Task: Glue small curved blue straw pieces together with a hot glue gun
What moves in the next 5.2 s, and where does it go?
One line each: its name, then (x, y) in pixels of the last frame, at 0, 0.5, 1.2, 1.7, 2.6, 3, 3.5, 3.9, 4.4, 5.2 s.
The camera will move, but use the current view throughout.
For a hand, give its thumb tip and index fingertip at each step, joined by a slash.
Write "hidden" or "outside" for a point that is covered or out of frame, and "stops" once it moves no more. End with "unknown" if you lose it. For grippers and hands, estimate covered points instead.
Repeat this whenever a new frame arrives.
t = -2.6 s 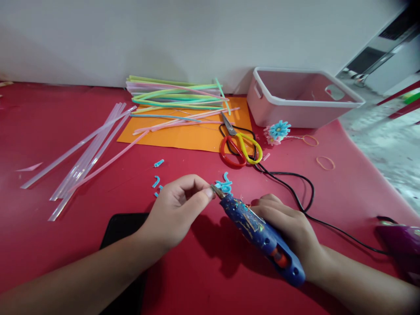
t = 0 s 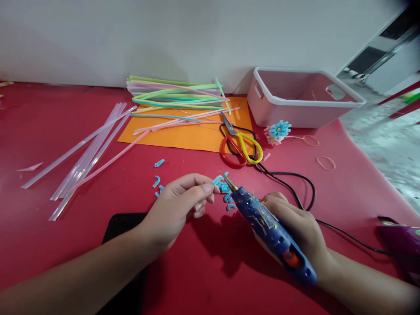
blue hot glue gun: (269, 230) (268, 231) (273, 229) (275, 226) (276, 232) (277, 234) (279, 238) (290, 239) (277, 229) (278, 231)
small blue straw piece: (217, 181) (219, 183) (219, 187) (222, 195) (219, 190) (219, 189) (221, 190) (222, 190) (218, 184) (214, 178)
left hand: (212, 185)/(212, 194) (220, 189)/(218, 197) (212, 193)/(211, 205) (214, 200)/(216, 213) (209, 192)/(211, 203) (211, 189)/(212, 200) (214, 190)/(217, 201) (217, 192)/(217, 200) (211, 189)/(213, 193) (205, 180)/(207, 185)
right hand: (258, 224)/(260, 228) (259, 223)/(260, 229) (256, 225)/(264, 229) (256, 230)/(261, 227) (257, 230)/(263, 232) (255, 231)/(262, 232) (255, 234)/(260, 233) (260, 229)/(263, 231) (257, 225)/(260, 225) (255, 226)/(257, 218)

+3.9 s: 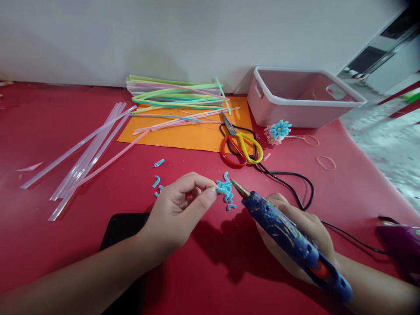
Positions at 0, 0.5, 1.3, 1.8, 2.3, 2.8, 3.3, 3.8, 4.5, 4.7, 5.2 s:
blue hot glue gun: (291, 240) (278, 229) (278, 231) (271, 234) (273, 230) (270, 234) (274, 231) (276, 234) (279, 232) (274, 231) (275, 233)
small blue straw piece: (222, 190) (218, 184) (214, 178) (216, 179) (219, 182) (220, 185) stops
left hand: (217, 192)/(217, 200) (210, 189)/(213, 193) (205, 180)/(207, 185) (209, 183)/(209, 186) (214, 190)/(215, 193) (219, 190)/(219, 195) (218, 190)/(217, 194) (214, 190)/(215, 194) (214, 190)/(217, 197) stops
right hand: (260, 230)/(263, 231) (257, 226)/(260, 225) (255, 226)/(258, 218) (255, 230)/(259, 226) (254, 224)/(258, 224) (253, 229)/(263, 232) (256, 228)/(257, 226) (256, 230)/(260, 230) (256, 228)/(261, 228) (256, 228)/(258, 227) (256, 229)/(262, 232)

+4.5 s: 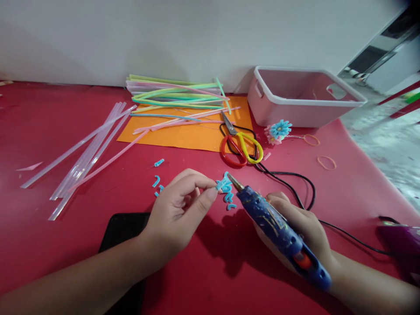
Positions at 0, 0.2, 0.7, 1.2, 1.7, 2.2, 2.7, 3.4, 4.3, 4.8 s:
blue hot glue gun: (280, 232) (275, 231) (276, 233) (274, 241) (279, 235) (277, 239) (273, 239) (280, 239) (270, 229) (271, 236)
left hand: (214, 190)/(217, 196) (213, 189)/(218, 197) (214, 189)/(217, 197) (215, 190)/(219, 196) (220, 186)/(217, 192) (224, 187)/(218, 197) (226, 191)/(216, 198) (219, 188)/(216, 197) (212, 192)/(214, 198) (213, 189)/(215, 198)
right hand: (257, 228)/(261, 227) (256, 228)/(258, 227) (256, 228)/(263, 232) (261, 235)/(261, 237) (256, 227)/(263, 228) (257, 232)/(267, 236) (264, 238)/(256, 229) (259, 232)/(258, 230) (257, 224)/(264, 230) (265, 236)/(254, 225)

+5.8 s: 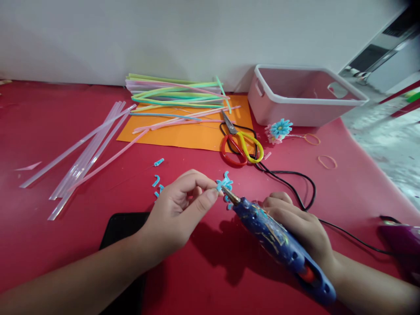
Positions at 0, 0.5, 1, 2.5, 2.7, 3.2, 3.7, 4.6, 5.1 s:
blue hot glue gun: (280, 244) (278, 232) (279, 233) (295, 189) (290, 193) (290, 194) (290, 197) (305, 205) (305, 199)
small blue straw piece: (220, 186) (221, 187) (218, 188) (247, 226) (248, 235) (247, 233) (250, 241) (251, 246) (250, 241)
left hand: (217, 191)/(219, 200) (216, 191)/(217, 201) (212, 191)/(212, 204) (236, 227)/(238, 236) (235, 236)/(236, 246) (237, 236)/(240, 241) (241, 242)/(240, 244) (241, 246)/(246, 248) (240, 250)/(216, 257)
right hand: (265, 235)/(259, 233) (258, 224)/(266, 231) (260, 225)/(263, 231) (259, 219)/(259, 206) (254, 228)/(252, 213) (254, 229)/(251, 221) (258, 231)/(251, 226) (258, 250)/(266, 228) (260, 248)/(271, 220)

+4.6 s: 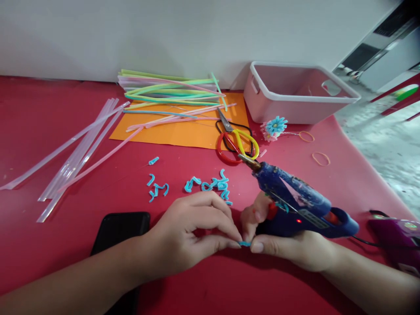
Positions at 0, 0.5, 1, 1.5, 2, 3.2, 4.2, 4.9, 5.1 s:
blue hot glue gun: (298, 201) (298, 195) (297, 195) (297, 193) (300, 197) (301, 197) (293, 199) (292, 216) (292, 208)
small blue straw piece: (245, 243) (245, 238) (244, 239) (246, 236) (246, 238) (255, 239) (244, 239) (247, 268) (246, 257)
left hand: (235, 243)/(240, 246) (232, 248)/(209, 256) (218, 249)/(196, 248) (220, 233)/(223, 217) (143, 256)/(142, 212) (254, 250)/(247, 243) (243, 255)/(236, 248) (243, 275)/(242, 273) (240, 265)/(240, 264)
right hand: (252, 247)/(260, 225) (254, 244)/(265, 217) (253, 244)/(263, 218) (255, 237)/(262, 215) (255, 239)/(262, 218) (258, 248)/(261, 217) (248, 241)/(251, 216) (247, 285)/(251, 246) (249, 268)/(252, 235)

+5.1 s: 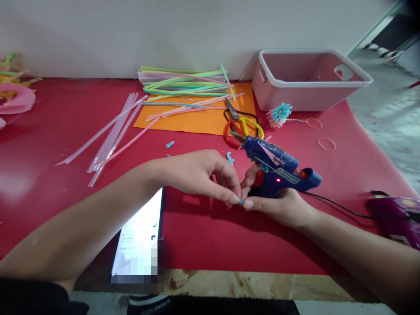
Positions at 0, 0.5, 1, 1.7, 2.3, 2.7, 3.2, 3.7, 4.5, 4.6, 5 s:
blue hot glue gun: (278, 166) (279, 165) (280, 159) (281, 157) (280, 157) (275, 157) (277, 160) (278, 160) (288, 176) (284, 183) (279, 189)
small blue straw piece: (241, 202) (241, 203) (239, 191) (239, 189) (240, 189) (239, 190) (243, 194) (244, 196) (226, 167) (226, 167) (220, 163)
left hand: (236, 205)/(236, 207) (235, 206)/(237, 207) (225, 173)/(230, 173) (162, 206)/(166, 174) (160, 201)/(163, 181) (231, 211)/(228, 188) (238, 191)/(235, 196) (241, 204)/(233, 210) (223, 175)/(224, 180) (223, 174)/(223, 179) (218, 168)/(221, 175)
right hand: (242, 207)/(247, 190) (244, 203)/(245, 191) (248, 192)/(251, 178) (248, 189)/(254, 174) (248, 190)/(252, 176) (248, 190)/(248, 175) (250, 192)/(250, 178) (252, 191)/(252, 177) (258, 186)/(260, 186) (256, 192)/(260, 192) (256, 195)/(264, 194)

